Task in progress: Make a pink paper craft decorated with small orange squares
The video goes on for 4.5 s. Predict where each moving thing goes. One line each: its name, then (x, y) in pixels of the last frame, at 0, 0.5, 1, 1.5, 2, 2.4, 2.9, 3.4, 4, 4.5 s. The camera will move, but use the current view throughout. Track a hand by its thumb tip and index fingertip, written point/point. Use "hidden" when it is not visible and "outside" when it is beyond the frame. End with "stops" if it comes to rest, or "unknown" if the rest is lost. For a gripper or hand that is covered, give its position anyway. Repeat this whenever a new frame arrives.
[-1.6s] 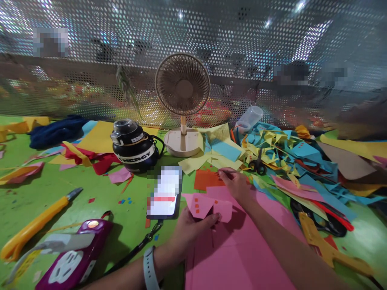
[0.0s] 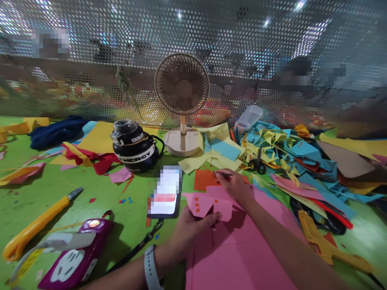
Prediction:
metal tweezers: (224, 173) (223, 175) (222, 174) (228, 172) (243, 153) (242, 199) (238, 201) (238, 203) (239, 205) (244, 207)
small orange paper square: hidden hidden hidden (215, 175) (228, 155) (221, 202) (216, 203) (215, 205) (216, 204) (217, 207)
right hand: (217, 174)/(214, 175) (214, 175)/(211, 175) (214, 174)/(212, 174) (219, 170)/(218, 166) (239, 153)/(240, 149) (231, 195)/(231, 191) (230, 196)/(229, 194) (230, 197)/(230, 196) (230, 201)/(229, 201) (227, 203)/(224, 194)

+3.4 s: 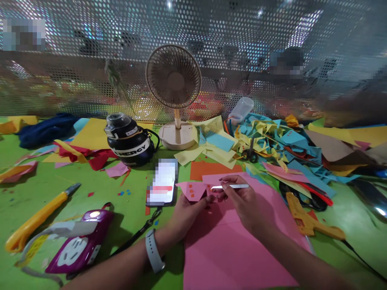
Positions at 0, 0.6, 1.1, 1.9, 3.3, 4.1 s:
metal tweezers: (230, 187) (231, 188) (236, 191) (235, 198) (240, 182) (255, 204)
left hand: (216, 196)/(212, 193) (215, 194)/(211, 192) (216, 199)/(212, 197) (213, 196)/(208, 202) (217, 202)/(210, 198) (215, 201)/(211, 195)
right hand: (223, 182)/(223, 181) (223, 184)/(222, 186) (221, 188)/(218, 180) (220, 194)/(216, 187) (228, 182)/(225, 170) (253, 206)/(242, 200)

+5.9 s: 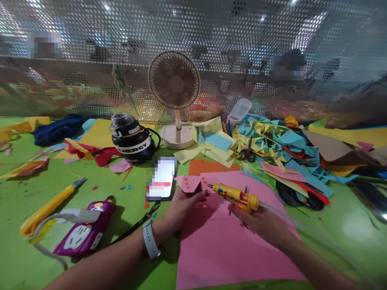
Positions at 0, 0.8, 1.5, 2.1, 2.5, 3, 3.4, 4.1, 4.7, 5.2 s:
yellow hot glue gun: hidden (236, 198) (234, 208) (234, 211) (239, 208) (240, 213) (239, 213) (245, 213) (241, 215) (242, 216)
small orange paper square: (204, 182) (205, 182) (206, 183) (206, 183) (207, 185) (209, 188) stops
left hand: (209, 192)/(205, 188) (210, 192)/(206, 188) (211, 194)/(208, 190) (210, 193)/(208, 190) (211, 194)/(207, 193) (210, 197)/(206, 201) (209, 198)/(206, 199) (210, 199)/(205, 200) (209, 201)/(208, 194) (209, 202)/(208, 197)

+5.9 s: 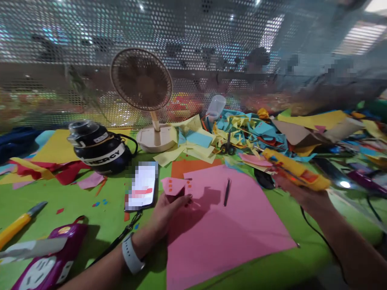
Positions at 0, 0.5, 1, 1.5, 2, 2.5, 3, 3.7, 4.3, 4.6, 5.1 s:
metal tweezers: (227, 193) (227, 193) (227, 193) (224, 184) (216, 172) (200, 162) (201, 160) (199, 163) (200, 163) (201, 158) (208, 175)
yellow hot glue gun: (296, 170) (289, 198) (276, 195) (272, 194) stops
right hand: (274, 179)/(270, 169) (284, 207)/(285, 195) (287, 206)/(278, 190) (224, 184)/(228, 188) (212, 178)/(212, 175) (200, 163)/(198, 165) (193, 162)/(193, 164) (192, 163)/(191, 163) (193, 163)/(192, 164) (195, 154)/(195, 158) (202, 174)/(202, 176)

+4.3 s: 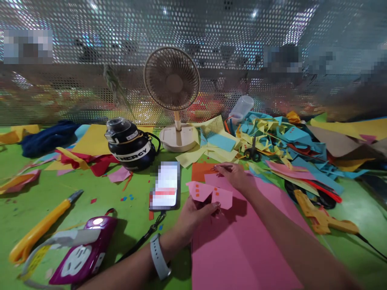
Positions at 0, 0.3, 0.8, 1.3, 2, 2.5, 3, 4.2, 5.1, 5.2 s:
metal tweezers: (224, 168) (227, 163) (242, 187) (242, 195) (243, 191) (246, 193) (246, 194) (244, 196) (243, 199) (248, 198)
small orange paper square: hidden hidden (222, 190) (220, 196) (221, 195) (223, 195) (221, 196) (219, 197) stops
right hand: (216, 167)/(214, 168) (220, 158)/(218, 162) (234, 183)/(231, 184) (232, 194)/(227, 196) (235, 187)/(234, 184) (238, 186)/(237, 182) (235, 189)/(235, 185) (235, 191)/(232, 193) (234, 194)/(232, 191) (239, 192)/(234, 190)

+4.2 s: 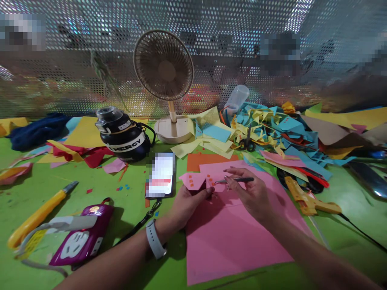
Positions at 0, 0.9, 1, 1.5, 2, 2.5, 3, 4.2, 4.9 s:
folded pink paper craft with orange squares: (203, 182) (203, 183) (203, 183) (206, 185) (208, 191) (248, 172) (276, 172) (255, 189) hidden
metal tweezers: (235, 180) (234, 183) (238, 182) (233, 181) (237, 191) (278, 174) (314, 176) (281, 168) (267, 175)
left hand: (216, 189)/(210, 187) (217, 188)/(211, 188) (217, 188)/(210, 189) (218, 192)/(214, 192) (228, 199)/(221, 195) (237, 206)/(227, 206) (238, 185)/(227, 208) (221, 168)/(214, 184) (228, 199)/(225, 214)
right hand: (227, 177)/(225, 179) (227, 181)/(225, 178) (231, 179)/(227, 176) (221, 185)/(217, 174) (224, 192)/(219, 179) (268, 178)/(264, 166) (302, 181)/(292, 167) (269, 176)/(262, 170) (253, 181)/(244, 165)

